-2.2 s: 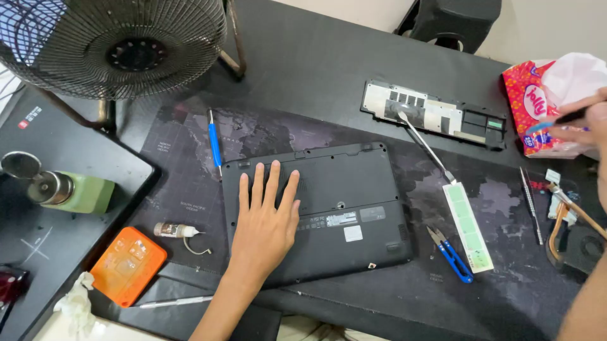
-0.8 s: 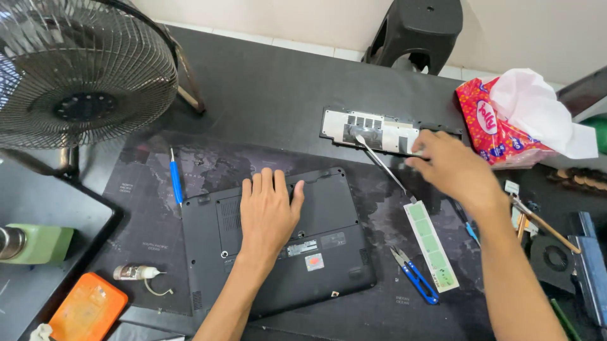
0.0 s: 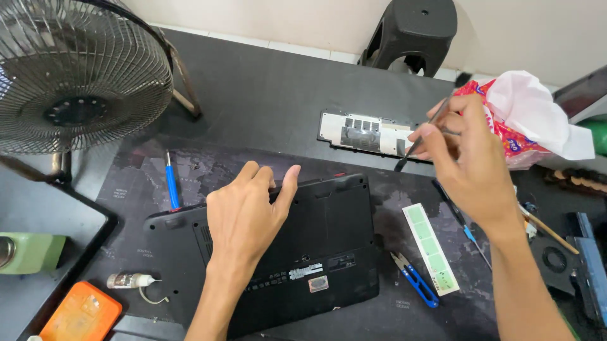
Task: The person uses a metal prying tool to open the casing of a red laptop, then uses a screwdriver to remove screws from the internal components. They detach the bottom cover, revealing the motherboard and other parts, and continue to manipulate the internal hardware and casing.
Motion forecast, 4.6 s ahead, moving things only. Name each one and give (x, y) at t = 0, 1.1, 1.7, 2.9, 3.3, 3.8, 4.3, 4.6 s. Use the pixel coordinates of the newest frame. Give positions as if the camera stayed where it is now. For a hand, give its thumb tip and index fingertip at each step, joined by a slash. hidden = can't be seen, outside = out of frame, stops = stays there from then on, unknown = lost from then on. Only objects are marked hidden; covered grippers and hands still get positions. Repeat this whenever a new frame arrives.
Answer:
black and red laptop: (275, 254) (267, 261) (277, 257) (278, 276) (292, 264) (296, 263) (303, 267) (303, 267)
black laptop access cover: (289, 227) (281, 235) (293, 231) (288, 250) (302, 228) (307, 228) stops
metal prying tool: (432, 121) (358, 130) (318, 129) (307, 144) (306, 143) (357, 117) (309, 154) (271, 156)
left hand: (295, 171)/(268, 190) (250, 165)/(278, 184) (278, 183)/(280, 184) (252, 183)/(275, 199) (302, 205)/(281, 205) (300, 217)/(299, 189) (304, 206)/(301, 184) (282, 188)/(278, 186)
right hand: (423, 131)/(435, 119) (344, 153)/(348, 133) (316, 153)/(314, 142) (302, 159)/(300, 156) (303, 154)/(299, 152) (351, 124)/(351, 119) (299, 173)/(297, 165) (311, 209)/(309, 188)

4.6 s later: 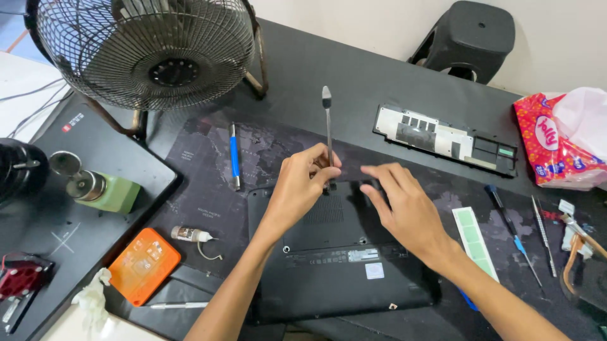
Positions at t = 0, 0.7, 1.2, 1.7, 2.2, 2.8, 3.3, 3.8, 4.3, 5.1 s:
metal prying tool: (329, 137) (329, 144) (307, 139) (299, 142) (285, 143) (281, 145) (271, 151) (264, 145) (260, 146) (256, 202)
left hand: (337, 169)/(334, 166) (330, 173)/(327, 171) (307, 173)/(304, 169) (300, 177)/(299, 175) (296, 175)/(294, 173) (285, 174)/(280, 170) (280, 177)/(277, 174) (280, 174)/(276, 171) (280, 172)/(278, 173) (276, 199)/(268, 203)
right hand: (364, 192)/(364, 171) (364, 204)/(370, 185) (362, 204)/(368, 185) (363, 205)/(369, 186) (364, 205)/(370, 186) (363, 206)/(368, 186) stops

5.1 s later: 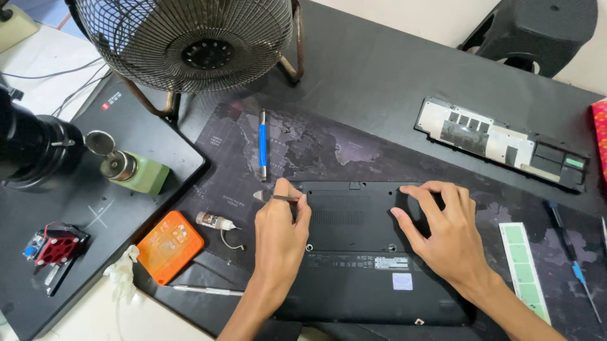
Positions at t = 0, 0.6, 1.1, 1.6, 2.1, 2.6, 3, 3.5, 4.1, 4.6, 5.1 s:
black laptop access cover: (374, 221) (374, 221) (374, 221) (374, 221) (374, 221) (377, 220) (406, 254) (381, 227) (387, 130) (391, 126) (391, 126)
metal prying tool: (283, 198) (253, 215) (248, 221) (527, 203) (537, 210) (484, 198) (477, 214) stops
black and blue screwdriver: (573, 258) (573, 258) (573, 258) (573, 258) (573, 258) (573, 258) (573, 258) (573, 258) (575, 254) (576, 252) (601, 185)
left hand: (304, 197)/(295, 200) (296, 223)/(287, 231) (293, 228)/(287, 227) (454, 220)/(439, 195) (419, 215)/(396, 184) (426, 214)/(402, 188) (436, 269)/(443, 263) (376, 282)/(390, 263) (367, 252)/(345, 215) (393, 221)/(376, 181) (396, 205)/(387, 180)
right hand: (397, 216)/(406, 191) (395, 215)/(404, 190) (416, 207)/(414, 183) (494, 217)/(490, 208) (511, 211)/(518, 204) (486, 217)/(487, 200) (520, 263)/(461, 228) (416, 277)/(386, 211) (441, 168)/(445, 136) (556, 234)/(569, 210) outside

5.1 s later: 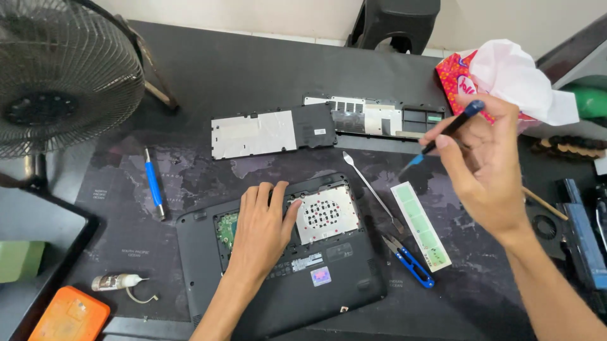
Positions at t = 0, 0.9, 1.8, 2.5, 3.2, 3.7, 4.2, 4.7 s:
black and blue screwdriver: (434, 144) (360, 144) (356, 140) (366, 145) (365, 146) (360, 144) (359, 144) (382, 128)
left hand: (297, 204)/(283, 182) (353, 176)/(349, 169) (354, 164)/(360, 154) (352, 170)/(355, 164) (358, 174)/(342, 168) (355, 177)/(348, 164) (349, 180)/(343, 165) (341, 176)/(342, 173)
right hand: (441, 140)/(465, 107) (355, 145)/(385, 114) (351, 154)/(371, 132) (384, 131)/(398, 114) (367, 149)/(388, 124) (369, 143)/(386, 115) (364, 143)/(358, 111) (401, 117)/(403, 83)

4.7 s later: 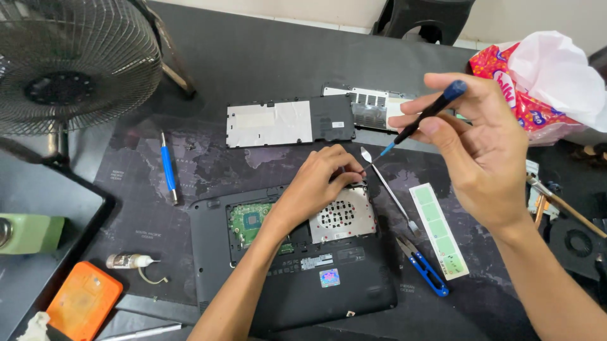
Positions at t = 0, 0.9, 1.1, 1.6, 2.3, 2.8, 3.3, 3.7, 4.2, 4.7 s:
black and blue screwdriver: (408, 133) (389, 157) (380, 160) (185, 189) (131, 197) (97, 209) (113, 206) (117, 201) (122, 201) (104, 208)
left hand: (358, 178)/(359, 174) (180, 153)/(178, 144) (170, 158)/(169, 143) (158, 205)/(158, 180) (151, 200)/(163, 187) (158, 203)/(158, 190) (171, 200)/(164, 195) (163, 202)/(157, 186) (167, 205)/(168, 191) (173, 205)/(166, 200)
right hand: (430, 120)/(435, 82) (408, 152)/(418, 117) (397, 155)/(409, 118) (201, 181)/(213, 152) (133, 196)/(123, 165) (104, 201)/(92, 190) (119, 194)/(114, 179) (120, 189)/(127, 173) (131, 189)/(127, 174) (115, 217)/(100, 193)

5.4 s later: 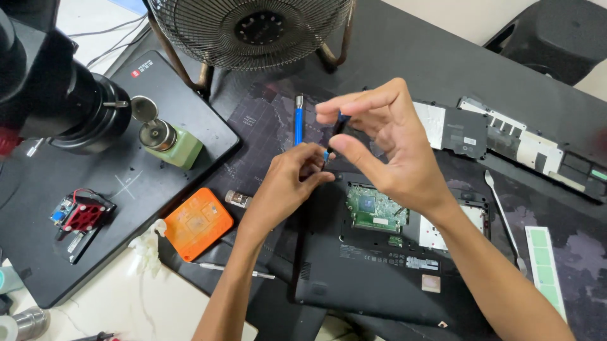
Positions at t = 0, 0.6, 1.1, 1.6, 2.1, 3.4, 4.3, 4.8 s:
black and red laptop: (396, 248) (396, 248) (396, 248) (396, 248) (396, 248) (390, 230) (403, 229) (402, 230)
black and blue screwdriver: (333, 140) (334, 139) (421, 134) (417, 165) (424, 190) (463, 175) outside (599, 239)
left hand: (334, 177)/(327, 157) (315, 177)/(318, 165) (326, 164)/(315, 161) (316, 121)/(318, 110) (329, 119)/(321, 110) (336, 281)/(329, 239) (427, 305)/(433, 262) (427, 300)/(431, 260)
right hand: (337, 142)/(355, 113) (347, 131)/(357, 101) (421, 109)/(431, 61) (423, 176)/(405, 151) (428, 201)/(411, 179) (452, 192)/(445, 166) outside outside

